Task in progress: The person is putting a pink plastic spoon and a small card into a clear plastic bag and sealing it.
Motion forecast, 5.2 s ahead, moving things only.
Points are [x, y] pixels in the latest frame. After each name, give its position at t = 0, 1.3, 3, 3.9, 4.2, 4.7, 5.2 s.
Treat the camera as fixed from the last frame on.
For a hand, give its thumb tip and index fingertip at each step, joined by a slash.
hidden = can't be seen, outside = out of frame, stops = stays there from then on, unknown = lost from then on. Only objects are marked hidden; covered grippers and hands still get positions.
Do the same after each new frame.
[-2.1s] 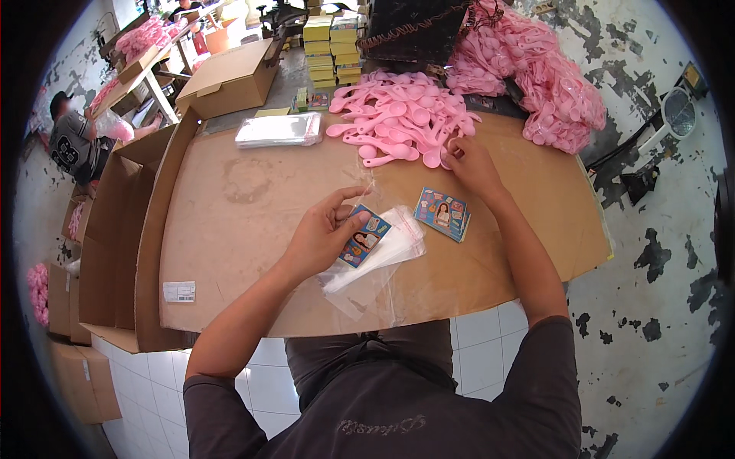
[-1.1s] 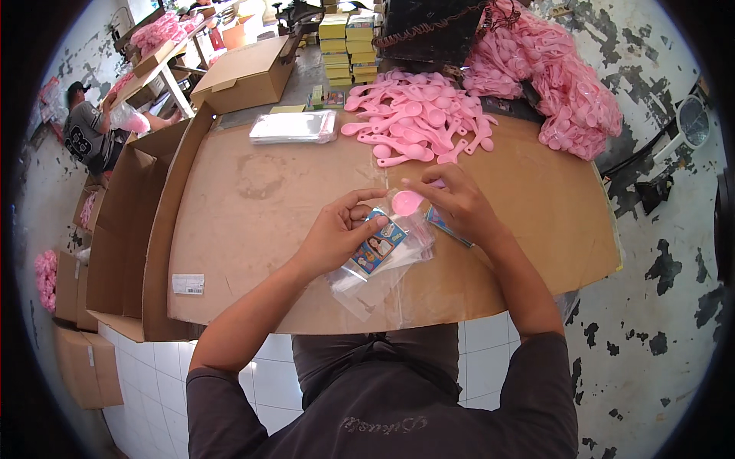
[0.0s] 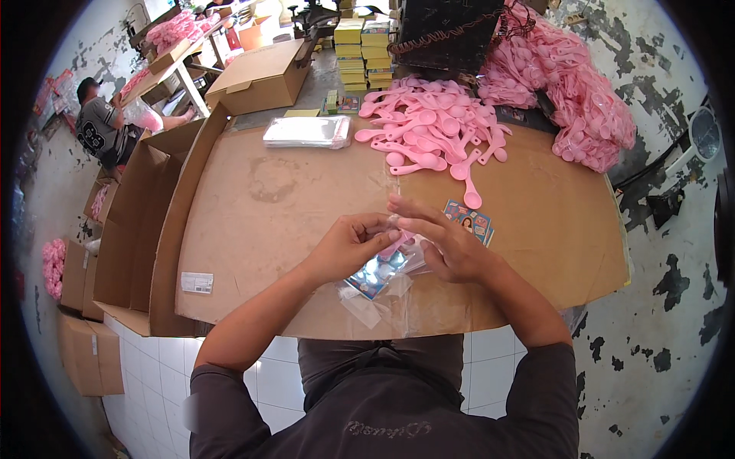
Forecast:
blue picture card with yellow back: [374, 273] hidden [374, 223] [391, 231] [395, 237] [394, 239] [395, 233]
clear plastic bag: [379, 267] [411, 213] [374, 218] [391, 232] [395, 238] [395, 243] [396, 236]
pink plastic spoon: [396, 243] [409, 217] [377, 220] [389, 231] [393, 235] stops
left hand: [396, 236]/[404, 229] [378, 207]/[384, 172] [373, 184]/[377, 180] [375, 198]/[384, 190] [379, 203]/[388, 195] [370, 200]/[385, 201] [377, 205]/[386, 192]
right hand: [427, 243]/[399, 217] [434, 191]/[431, 178] [568, 170]/[569, 159] [409, 202]/[404, 190] [416, 202]/[411, 198] [417, 208]/[407, 206] [412, 216]/[402, 191]

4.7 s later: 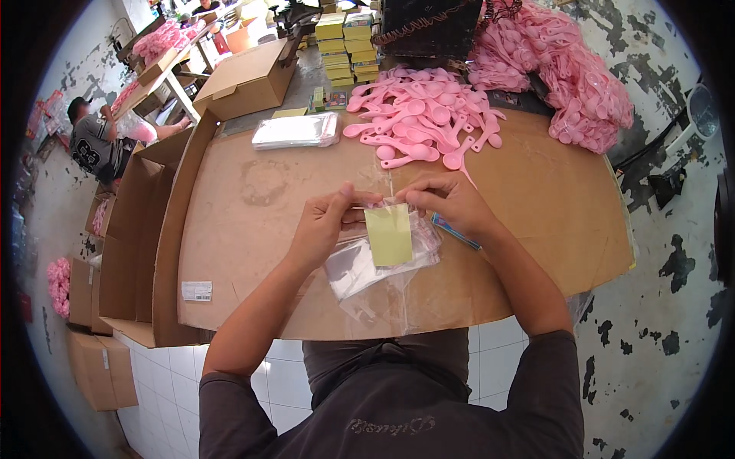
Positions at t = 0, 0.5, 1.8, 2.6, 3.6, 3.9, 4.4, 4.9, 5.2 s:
blue picture card with yellow back: [455, 231] hidden [452, 209] [430, 216] [387, 231] [377, 238] [381, 245] [380, 272] [371, 273]
clear plastic bag: hidden hidden [382, 246] [378, 255] [381, 248] [375, 246] [380, 251] [386, 265] [382, 263]
pink plastic spoon: [461, 166] [461, 166] [461, 166] [461, 166] [461, 166] [459, 179] [430, 204] [404, 237] [398, 232]
left hand: [361, 196]/[377, 196] [369, 201]/[377, 187] [380, 223]/[375, 216] [394, 229]/[391, 190] [386, 215]/[379, 184] [382, 212]/[379, 188] [386, 218]/[384, 187] [397, 234]/[400, 206] [396, 231]/[403, 208]
right hand: [410, 201]/[401, 199] [405, 210]/[394, 185] [465, 196]/[458, 178] [448, 198]/[441, 191] [414, 218]/[409, 201] [462, 185]/[454, 173] [450, 200]/[431, 184] [426, 228]/[400, 210] [439, 214]/[420, 189]

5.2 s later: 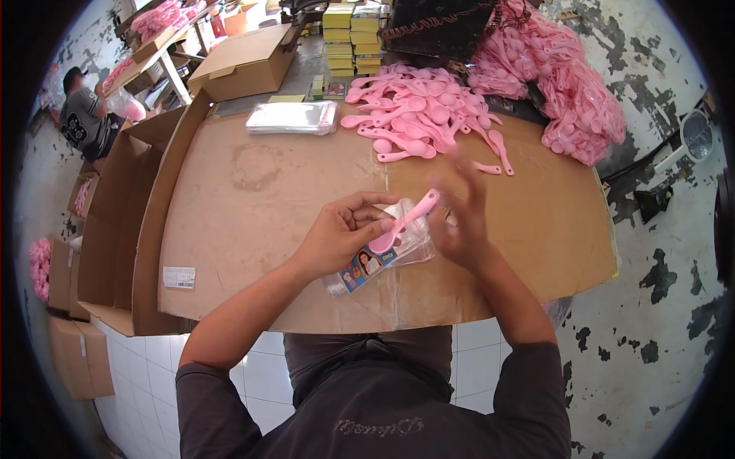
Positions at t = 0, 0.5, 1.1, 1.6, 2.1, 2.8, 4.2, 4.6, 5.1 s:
blue picture card with yellow back: [367, 265] [367, 270] [414, 198] [400, 251] [366, 212] [378, 217] [380, 220] [156, 154] hidden
clear plastic bag: [373, 257] [370, 260] [412, 196] [400, 242] [366, 209] [378, 219] [379, 225] [158, 153] hidden
pink plastic spoon: [403, 224] [371, 260] [404, 199] [382, 206] [366, 212] [373, 221] hidden [168, 149] hidden
left hand: [390, 225]/[397, 203] [390, 226]/[400, 206] [402, 215]/[405, 161] [406, 208]/[407, 179] [358, 179]/[366, 163] [359, 184]/[363, 160] [364, 206]/[369, 185] [158, 191]/[178, 164] [382, 224]/[380, 196]
right hand: [434, 211]/[420, 184] [423, 216]/[407, 177] [433, 173]/[432, 165] [418, 188]/[419, 175] [544, 159]/[539, 154] [390, 203]/[381, 177] [399, 219]/[388, 189] [413, 221]/[406, 208] [416, 217]/[415, 205]

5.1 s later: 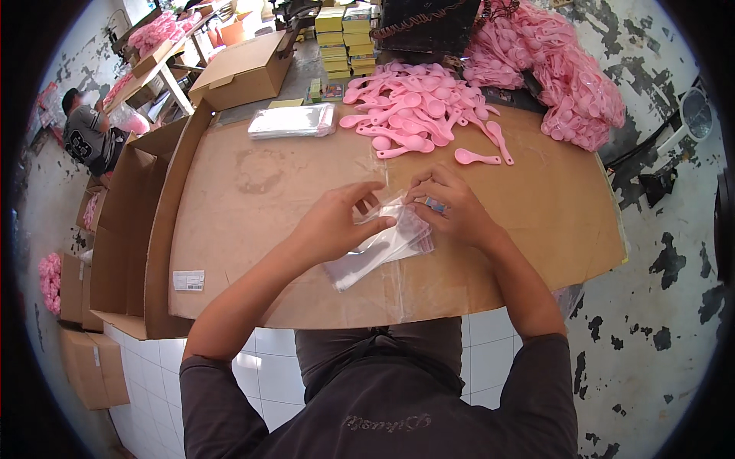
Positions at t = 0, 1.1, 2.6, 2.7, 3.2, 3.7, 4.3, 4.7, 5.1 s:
blue picture card with yellow back: [435, 205] [408, 219] [377, 225] [377, 227] [379, 237] [382, 251] [373, 256] [390, 193] [389, 217]
clear plastic bag: [374, 242] [370, 248] [370, 239] [369, 241] [370, 249] [374, 258] [372, 256] [398, 189] [396, 206]
pink plastic spoon: [477, 157] [477, 157] [473, 156] [470, 161] [417, 199] [384, 242] [370, 251] [377, 191] [383, 227]
left hand: [383, 219]/[380, 192] [391, 223]/[393, 224] [380, 201]/[385, 190] [380, 201]/[385, 192] [388, 212]/[393, 204] [393, 221]/[400, 217] [394, 220]/[407, 217] [361, 183]/[368, 155] [382, 187]/[388, 159]
right hand: [416, 211]/[414, 198] [417, 203]/[410, 194] [468, 162]/[463, 151] [477, 162]/[471, 150] [429, 201]/[412, 183] [403, 221]/[373, 197] [406, 227]/[391, 209] [405, 159]/[407, 152] [400, 168]/[396, 156]

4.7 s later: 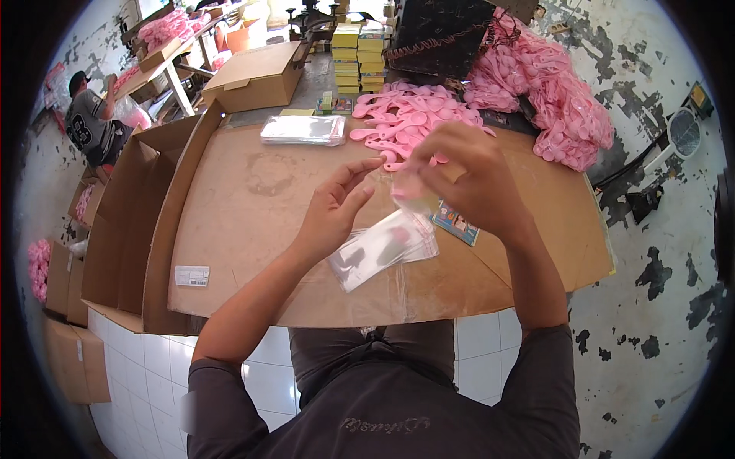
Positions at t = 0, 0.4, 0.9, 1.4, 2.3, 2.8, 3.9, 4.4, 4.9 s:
blue picture card with yellow back: [416, 194] [410, 214] [417, 227] [405, 228] [388, 221] [392, 228] [397, 227] [357, 204] hidden
clear plastic bag: [413, 195] [408, 211] [416, 220] [404, 222] [388, 221] [392, 232] [397, 231] [356, 208] hidden
pink plastic spoon: [407, 190] [405, 223] [401, 229] [397, 235] [385, 229] [388, 241] [394, 240] [361, 223] hidden
left hand: [376, 190]/[382, 165] [397, 194]/[401, 170] [403, 195]/[408, 177] [401, 202]/[404, 173] [380, 192]/[383, 186] [381, 199]/[386, 198] [375, 208]/[381, 197] [318, 206]/[325, 196] [379, 231]/[377, 210]
right hand: [421, 170]/[422, 164] [416, 177]/[413, 166] [419, 174]/[416, 163] [423, 169]/[426, 156] [556, 169]/[556, 160] [405, 212]/[396, 191] [414, 210]/[405, 196] [436, 208]/[429, 186] [461, 219]/[460, 206]

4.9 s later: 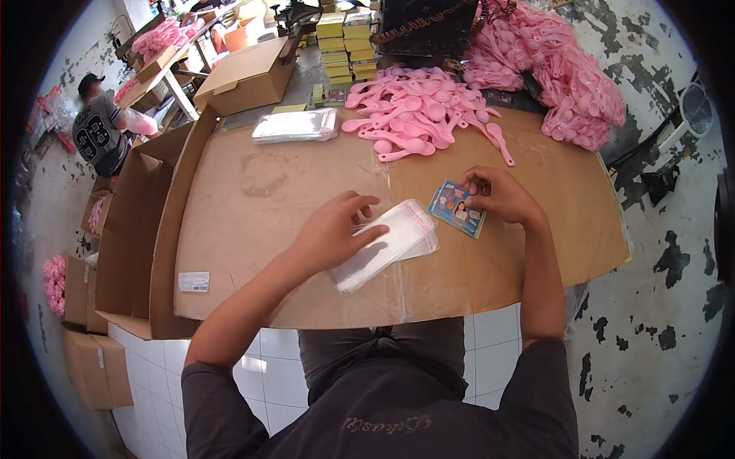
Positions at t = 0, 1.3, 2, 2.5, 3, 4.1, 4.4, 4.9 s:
blue picture card with yellow back: [457, 207] [424, 200] [377, 220] [371, 220] [371, 248] [389, 180] [376, 233] [379, 246]
clear plastic bag: [379, 244] [373, 247] [372, 231] [369, 232] [372, 251] [409, 173] [388, 219] [389, 231]
pink plastic spoon: [501, 143] [501, 143] [501, 143] [438, 182] [415, 206] [404, 174] [376, 236] [375, 252]
left hand: [376, 226]/[373, 204] [388, 211]/[382, 179] [383, 206]/[383, 188] [382, 200]/[385, 186] [392, 216]/[399, 208] [395, 203]/[391, 153] [396, 193]/[406, 173] [399, 189]/[403, 172]
right hand: [466, 208]/[465, 194] [433, 194]/[429, 176] [462, 170]/[461, 159] [464, 171]/[460, 168] [428, 197]/[422, 190] [427, 161]/[425, 151] [425, 166]/[418, 156] [414, 174]/[413, 160]

